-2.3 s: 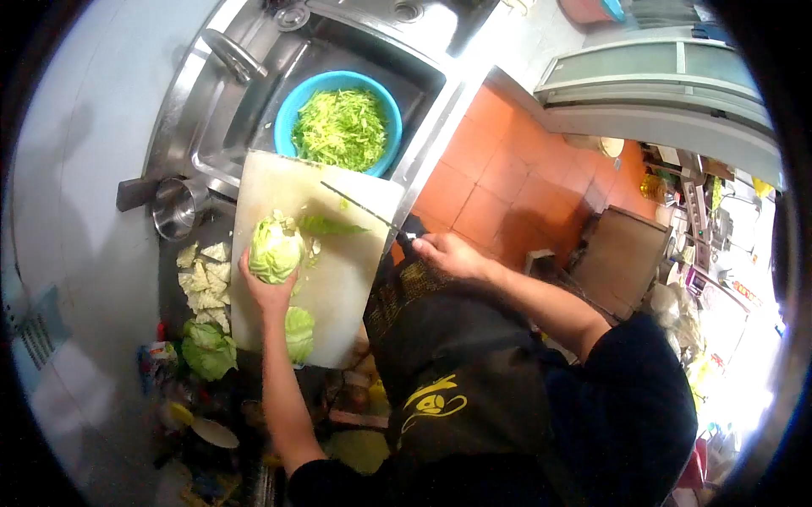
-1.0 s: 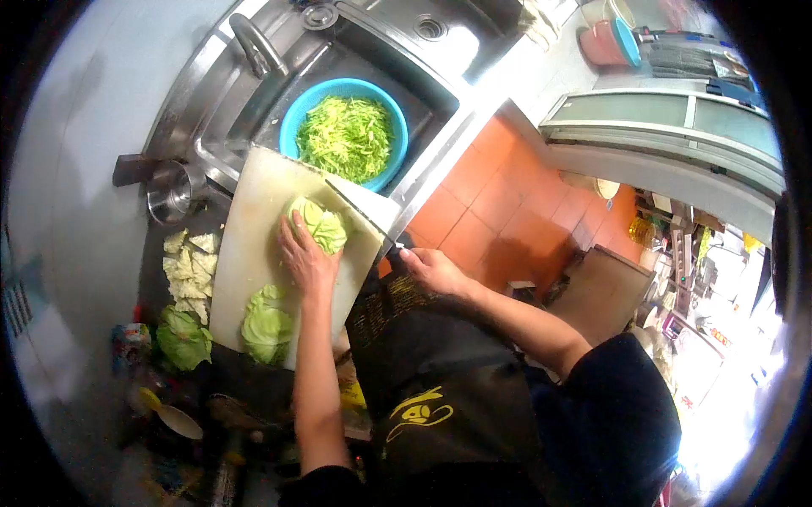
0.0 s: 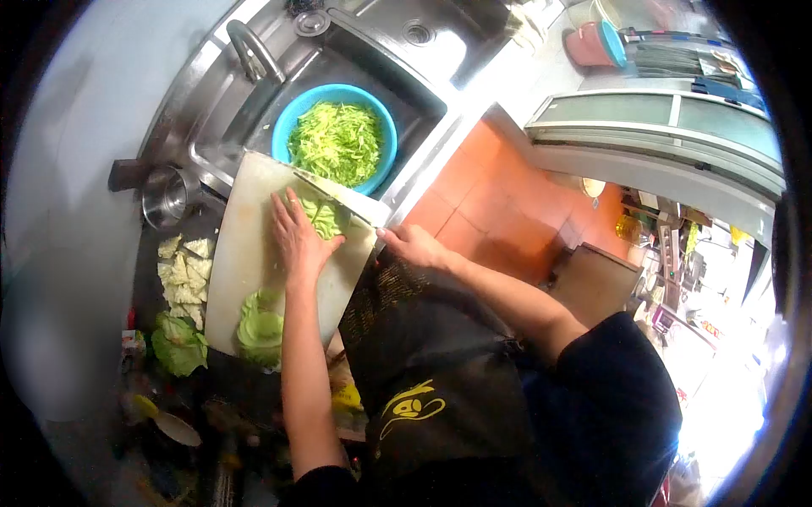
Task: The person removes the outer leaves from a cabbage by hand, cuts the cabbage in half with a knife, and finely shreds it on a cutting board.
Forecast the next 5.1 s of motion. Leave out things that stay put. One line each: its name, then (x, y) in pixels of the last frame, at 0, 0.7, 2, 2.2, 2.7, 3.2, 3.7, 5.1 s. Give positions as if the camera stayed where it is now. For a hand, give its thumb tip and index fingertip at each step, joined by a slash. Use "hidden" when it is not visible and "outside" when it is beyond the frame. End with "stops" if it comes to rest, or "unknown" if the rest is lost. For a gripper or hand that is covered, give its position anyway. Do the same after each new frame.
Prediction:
kitchen cleaver: (343, 203) (351, 197) (333, 200) (340, 205) (326, 196) (336, 203) (343, 211) (335, 209)
left hand: (338, 234)/(292, 193) (321, 226)/(290, 203) (320, 209)/(309, 200) (320, 215)/(306, 205) (319, 212)/(309, 203) (321, 214)/(308, 205) (322, 212)/(306, 200) (322, 213)/(312, 205)
right hand: (379, 232)/(390, 246) (392, 227)/(402, 242) (372, 218)/(384, 231) (386, 226)/(400, 237) (365, 217)/(376, 227) (379, 226)/(395, 240) (390, 230)/(403, 242) (386, 229)/(396, 238)

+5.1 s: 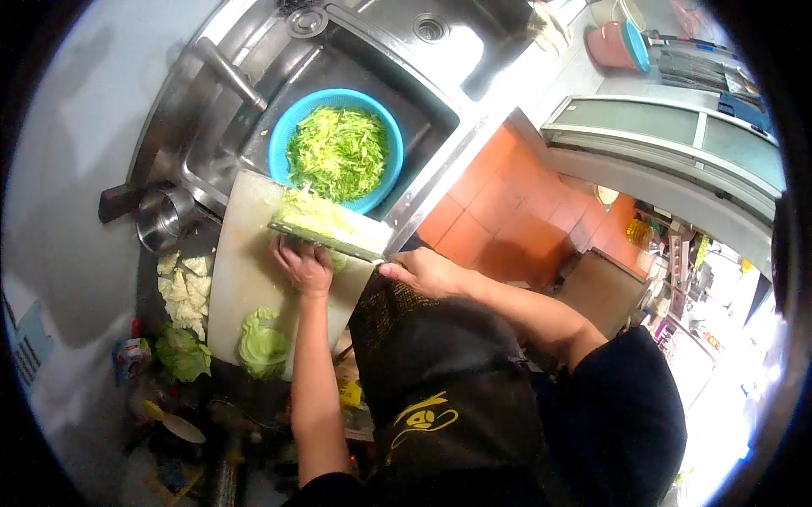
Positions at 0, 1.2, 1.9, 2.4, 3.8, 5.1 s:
kitchen cleaver: (330, 243) (313, 215) (309, 217) (332, 247) (315, 234) (321, 244)
right hand: (383, 269)/(395, 273) (358, 241)/(374, 252) (350, 237)/(366, 249) (386, 271)/(396, 274) (356, 256)/(375, 263) (373, 264)/(387, 266)

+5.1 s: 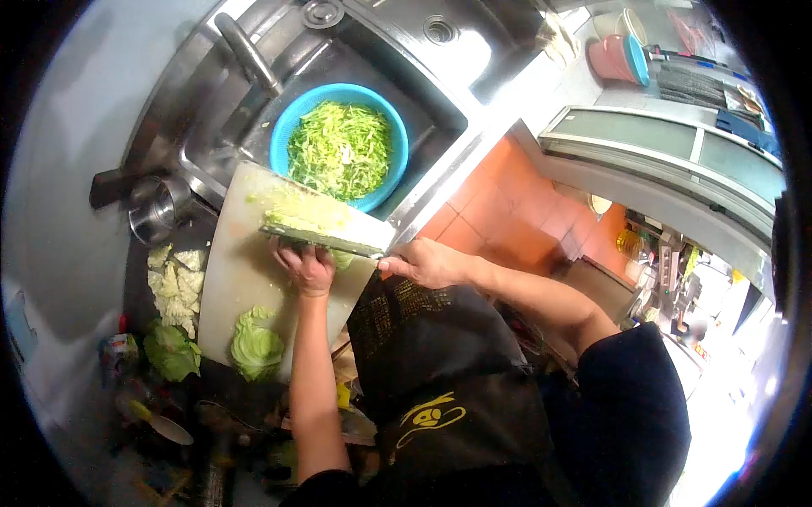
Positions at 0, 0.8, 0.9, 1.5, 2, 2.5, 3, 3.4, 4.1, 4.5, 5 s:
kitchen cleaver: (326, 242) (307, 235) (301, 230) (308, 235) (330, 181) (343, 250) (353, 256) (328, 236) (340, 247) (339, 245) (328, 241)
left hand: (322, 241)/(307, 229) (321, 242)/(307, 231) (319, 242)/(307, 237) (322, 242)/(306, 233) (320, 245)/(307, 237) (336, 262)/(308, 244) (336, 261)/(314, 246) (336, 259)/(313, 243) (335, 260)/(319, 245) stops
right hand: (381, 264)/(393, 267) (355, 253)/(377, 259) (345, 248)/(368, 257) (361, 250)/(383, 257) (373, 212)/(390, 238) (406, 279)/(412, 278) (406, 282)/(417, 284) (374, 258)/(386, 261) (386, 271)/(397, 277) (393, 274)/(402, 278) (372, 264)/(384, 269)

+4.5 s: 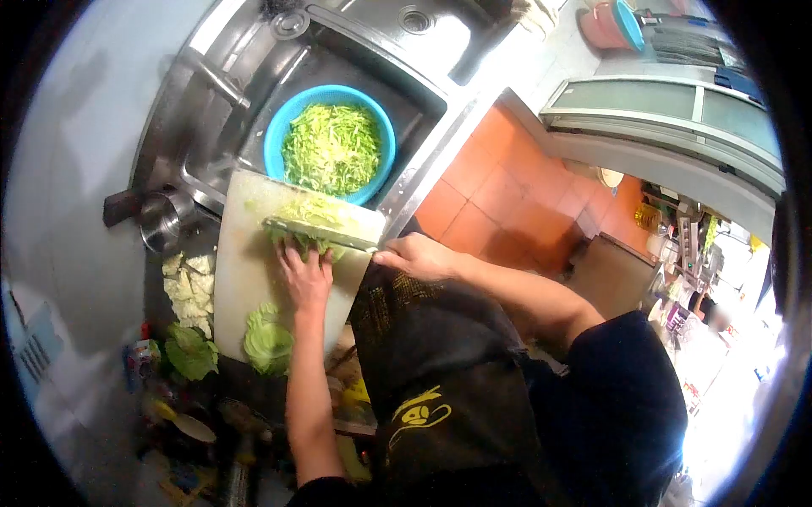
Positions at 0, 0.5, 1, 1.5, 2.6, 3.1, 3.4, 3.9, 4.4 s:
kitchen cleaver: (325, 236) (317, 233) (341, 251) (314, 226) (322, 219) (323, 240) (321, 212) (338, 255) (309, 222)
right hand: (377, 258)/(391, 262) (358, 251)/(375, 256) (392, 274)/(408, 278) (358, 242)/(373, 250) (367, 244)/(382, 255) (367, 262)/(384, 269) (364, 235)/(381, 246) (386, 280)/(403, 283) (352, 242)/(369, 254)

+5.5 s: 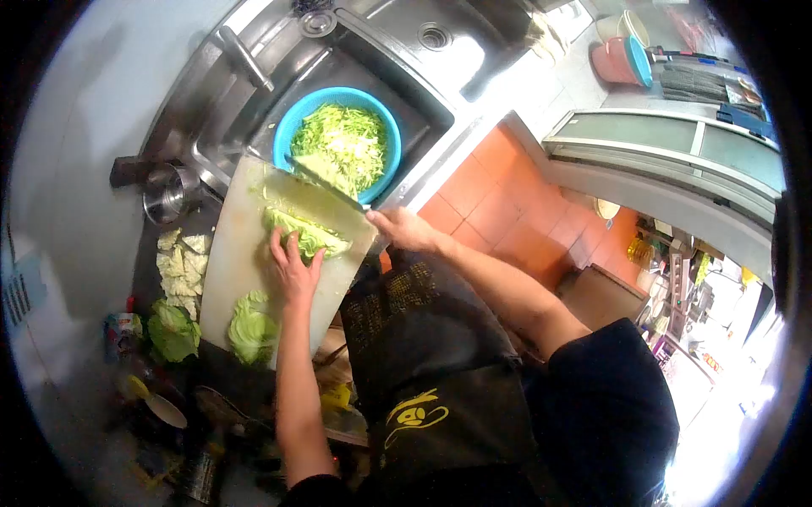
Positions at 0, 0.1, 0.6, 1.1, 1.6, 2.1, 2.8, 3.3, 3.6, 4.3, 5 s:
kitchen cleaver: (330, 186) (332, 179) (320, 234) (335, 190) (348, 185) (349, 182) (324, 217) (321, 222) (320, 240) (310, 221) (320, 237)
pale green cabbage half: (307, 234) (305, 235) (302, 238) (300, 237) (295, 230) (259, 222) (297, 232) stops
left hand: (321, 252)/(296, 235) (320, 251)/(294, 234) (319, 254)/(294, 236) (322, 253)/(261, 225) (306, 237)/(276, 219) (264, 227)/(242, 212) (322, 244)/(298, 224) (308, 237)/(295, 227) (311, 239)/(299, 226) stops
right hand: (369, 214)/(387, 235) (372, 208)/(391, 228) (362, 258)/(378, 267) (381, 222)/(398, 242) (390, 222)/(406, 246) (392, 220)/(406, 244) (363, 249)/(381, 263) (361, 254)/(380, 262) (364, 270)/(385, 274) (345, 248)/(366, 257) (360, 264)/(380, 272)

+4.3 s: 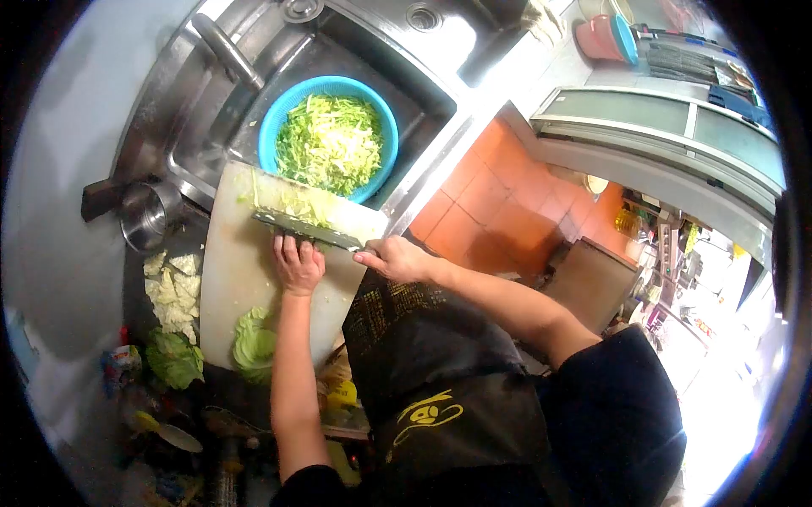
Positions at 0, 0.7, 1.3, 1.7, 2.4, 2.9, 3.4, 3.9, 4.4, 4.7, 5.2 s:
kitchen cleaver: (312, 231) (326, 248) (315, 208) (328, 258) (311, 222) (312, 247) (318, 246) (302, 239) (323, 241) (329, 261) (303, 221)
pale green cabbage half: (301, 236) (301, 239) (299, 244) stops
right hand: (356, 258)/(376, 263) (376, 276)/(395, 280) (370, 240)/(383, 248) (377, 287)/(397, 289) (359, 250)/(376, 258) (355, 273)/(378, 276) (372, 275)/(386, 275) (346, 261)/(368, 268) (379, 274)/(392, 272) (378, 289)/(396, 290) (351, 254)/(365, 261)

